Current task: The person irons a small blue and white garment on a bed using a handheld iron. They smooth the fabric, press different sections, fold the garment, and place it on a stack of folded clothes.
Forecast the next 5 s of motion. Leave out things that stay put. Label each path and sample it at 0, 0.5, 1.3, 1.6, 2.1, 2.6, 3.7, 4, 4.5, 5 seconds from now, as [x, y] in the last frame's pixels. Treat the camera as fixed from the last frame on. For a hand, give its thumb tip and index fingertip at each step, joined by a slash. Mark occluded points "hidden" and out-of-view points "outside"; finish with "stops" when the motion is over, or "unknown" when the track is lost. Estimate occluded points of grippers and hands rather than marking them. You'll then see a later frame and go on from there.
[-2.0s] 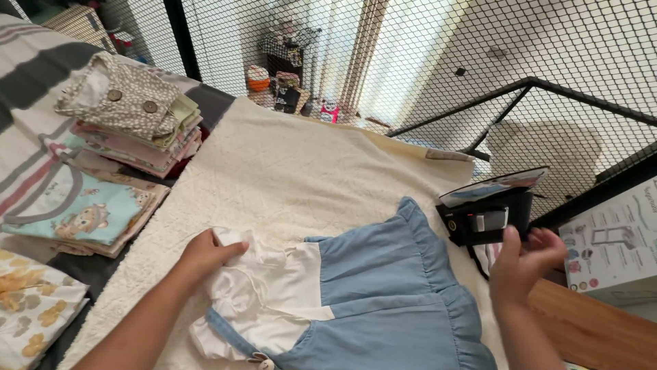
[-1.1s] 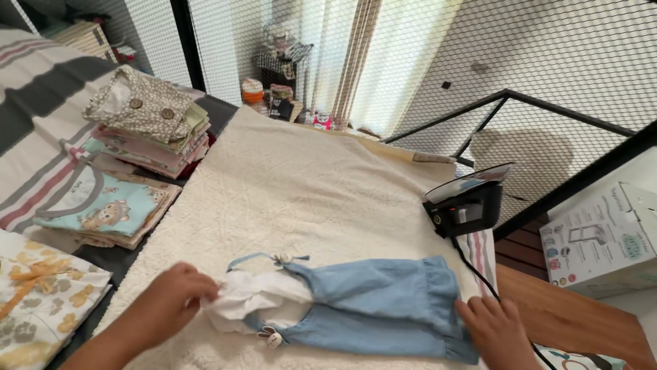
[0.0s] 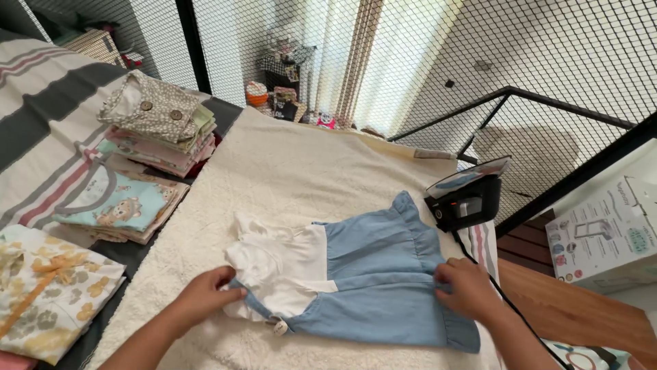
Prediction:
blue and white baby dress: [351, 277] [354, 281] [354, 282] [350, 296] [342, 292] [342, 291] [336, 295] stops
black electric iron: [467, 197] [467, 197] [467, 197] [467, 197] [467, 197] [467, 197] [385, 261] [385, 263] [384, 258] [379, 277]
left hand: [245, 293]/[239, 288] [242, 292]/[252, 284] [240, 313]/[248, 302] [225, 327]/[234, 316] [284, 257]/[281, 219] [295, 247]/[287, 251] [318, 268]/[317, 241] [315, 268]/[315, 242] stops
right hand: [438, 293]/[438, 284] [458, 287]/[452, 278] [470, 327]/[458, 315] [468, 355]/[458, 350] [411, 244]/[398, 227] [445, 222]/[482, 241] [391, 255]/[401, 250] [394, 252]/[402, 251] [393, 250]/[403, 249] [394, 278]/[398, 266]

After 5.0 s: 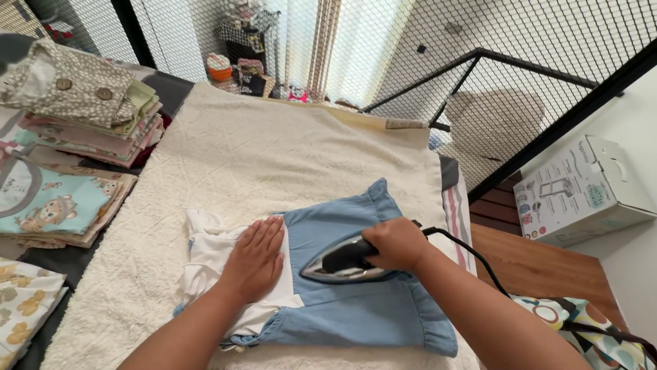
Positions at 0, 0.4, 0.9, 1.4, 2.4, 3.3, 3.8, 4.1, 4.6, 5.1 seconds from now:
blue and white baby dress: [313, 283] [314, 279] [311, 279] [310, 264] [310, 274] [316, 307] [318, 299] [318, 298] [312, 302] [305, 304]
black electric iron: [354, 259] [349, 251] [367, 215] [413, 139] [432, 171] [432, 171] [432, 171] [432, 171] [410, 181] [335, 296]
left hand: [283, 255]/[284, 230] [284, 256]/[284, 230] [282, 256]/[284, 226] [282, 254]/[284, 224] [221, 250]/[225, 218] [162, 324]/[164, 334] [236, 310]/[243, 275] [240, 308]/[236, 256] [293, 282]/[278, 283] [243, 283]/[231, 269]
right hand: [369, 258]/[372, 246] [364, 244]/[371, 238] [388, 198]/[389, 199] [417, 147]/[426, 147] [375, 203]/[358, 184] [449, 322]/[438, 312] [360, 286]/[368, 250] [423, 229]/[448, 227] [412, 180]/[429, 186] [339, 288]/[348, 285]

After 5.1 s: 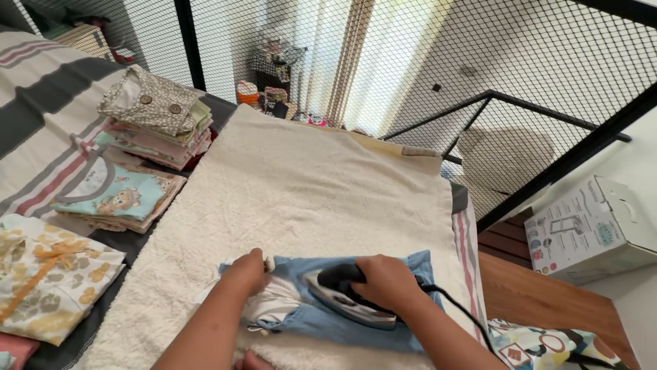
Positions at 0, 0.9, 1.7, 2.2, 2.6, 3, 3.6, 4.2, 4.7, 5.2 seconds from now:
blue and white baby dress: [323, 302] [323, 296] [338, 295] [324, 299] [330, 299] [355, 298] [389, 302] stops
black electric iron: [354, 291] [373, 293] [440, 189] [432, 197] stops
left hand: [270, 277]/[260, 264] [269, 278]/[257, 264] [252, 250]/[248, 239] [240, 276]/[221, 276] [230, 243]/[229, 262] [267, 220]/[277, 242] [363, 326]/[359, 277] [370, 339]/[373, 273] stops
right hand: [358, 285]/[366, 283] [379, 279]/[384, 278] [438, 197]/[450, 196] [426, 236]/[454, 229] [215, 311]/[260, 252] [275, 276]/[279, 272] [429, 289]/[421, 285] [424, 270]/[422, 271] [422, 267]/[422, 270] [455, 257]/[452, 261]

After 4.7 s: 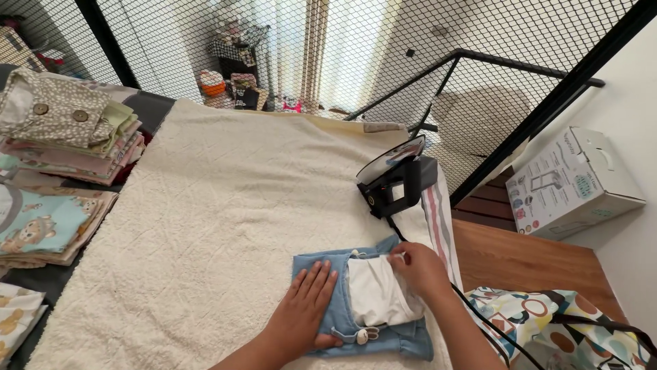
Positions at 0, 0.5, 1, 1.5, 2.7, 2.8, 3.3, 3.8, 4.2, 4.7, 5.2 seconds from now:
black electric iron: [392, 180] [392, 180] [392, 180] [392, 180] [392, 180] [392, 180] [392, 180] [394, 178] [399, 213] [402, 316] [402, 306]
left hand: [343, 344]/[336, 274] [343, 344]/[335, 274] [343, 342]/[333, 274] [340, 342]/[334, 274] [335, 353]/[334, 269] [338, 354]/[333, 269] [342, 354]/[339, 274] [351, 350]/[338, 270] [346, 340]/[322, 269] stops
right hand: [391, 256]/[392, 259] [423, 242]/[422, 245] [409, 265]/[415, 280] [412, 323]/[413, 314] [425, 243]/[422, 247] [420, 247]/[418, 249] [362, 307]/[372, 259] [391, 202]/[411, 182] [394, 207]/[418, 211] [384, 316]/[415, 310] [381, 301]/[413, 292]

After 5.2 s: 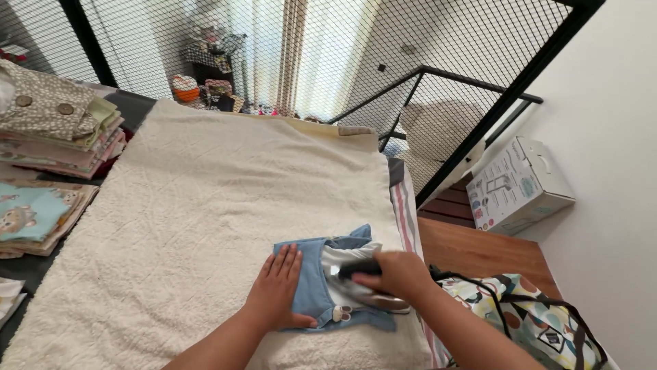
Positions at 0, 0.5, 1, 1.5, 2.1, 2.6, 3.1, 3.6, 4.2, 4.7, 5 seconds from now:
blue and white baby dress: [331, 283] [332, 282] [332, 283] [325, 281] [329, 283] [334, 282] [304, 223] [277, 247] [274, 250] [267, 246] [269, 243]
black electric iron: [372, 284] [381, 274] [417, 279] [321, 288] [354, 274] [414, 276] [421, 259] [410, 263] [265, 238] [313, 273] [309, 264]
left hand: [315, 326]/[299, 253] [317, 326]/[299, 253] [309, 331]/[287, 255] [288, 326]/[279, 330] [283, 326]/[274, 327] [303, 286]/[282, 285] [293, 207]/[314, 195] [298, 320]/[286, 275] [254, 301]/[247, 307] [263, 250]/[264, 225] [287, 271]/[266, 239]
right hand: [353, 280]/[381, 271] [371, 250]/[399, 255] [406, 256]/[428, 265] [288, 274]/[322, 273] [330, 265]/[360, 262] [412, 248]/[431, 266] [425, 233]/[438, 257] [411, 242]/[427, 256] [241, 207]/[268, 215] [297, 249]/[322, 254] [296, 237]/[320, 245]

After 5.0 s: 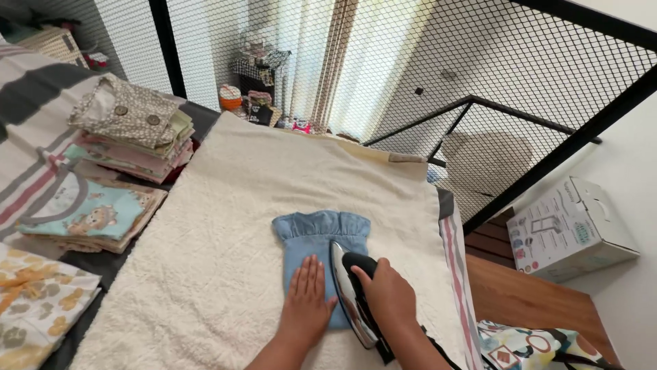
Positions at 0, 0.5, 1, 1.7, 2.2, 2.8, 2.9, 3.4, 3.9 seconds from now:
blue and white baby dress: [322, 267] [327, 267] [328, 272] [308, 252] [134, 310] outside outside outside outside
black electric iron: [359, 294] [377, 263] [423, 198] [427, 214] stops
left hand: [337, 299]/[321, 264] [337, 299]/[321, 266] [350, 314]/[353, 285] [310, 251]/[296, 225] outside/[85, 310] [6, 357]/outside [14, 350]/outside outside [18, 352]/outside
right hand: [355, 267]/[377, 278] [372, 225]/[391, 237] [424, 204]/[435, 202] [382, 276]/[358, 294] [179, 300]/[203, 239] [34, 258]/[33, 267] [42, 277]/[69, 267] [37, 258]/[42, 251] [90, 282]/[113, 270]

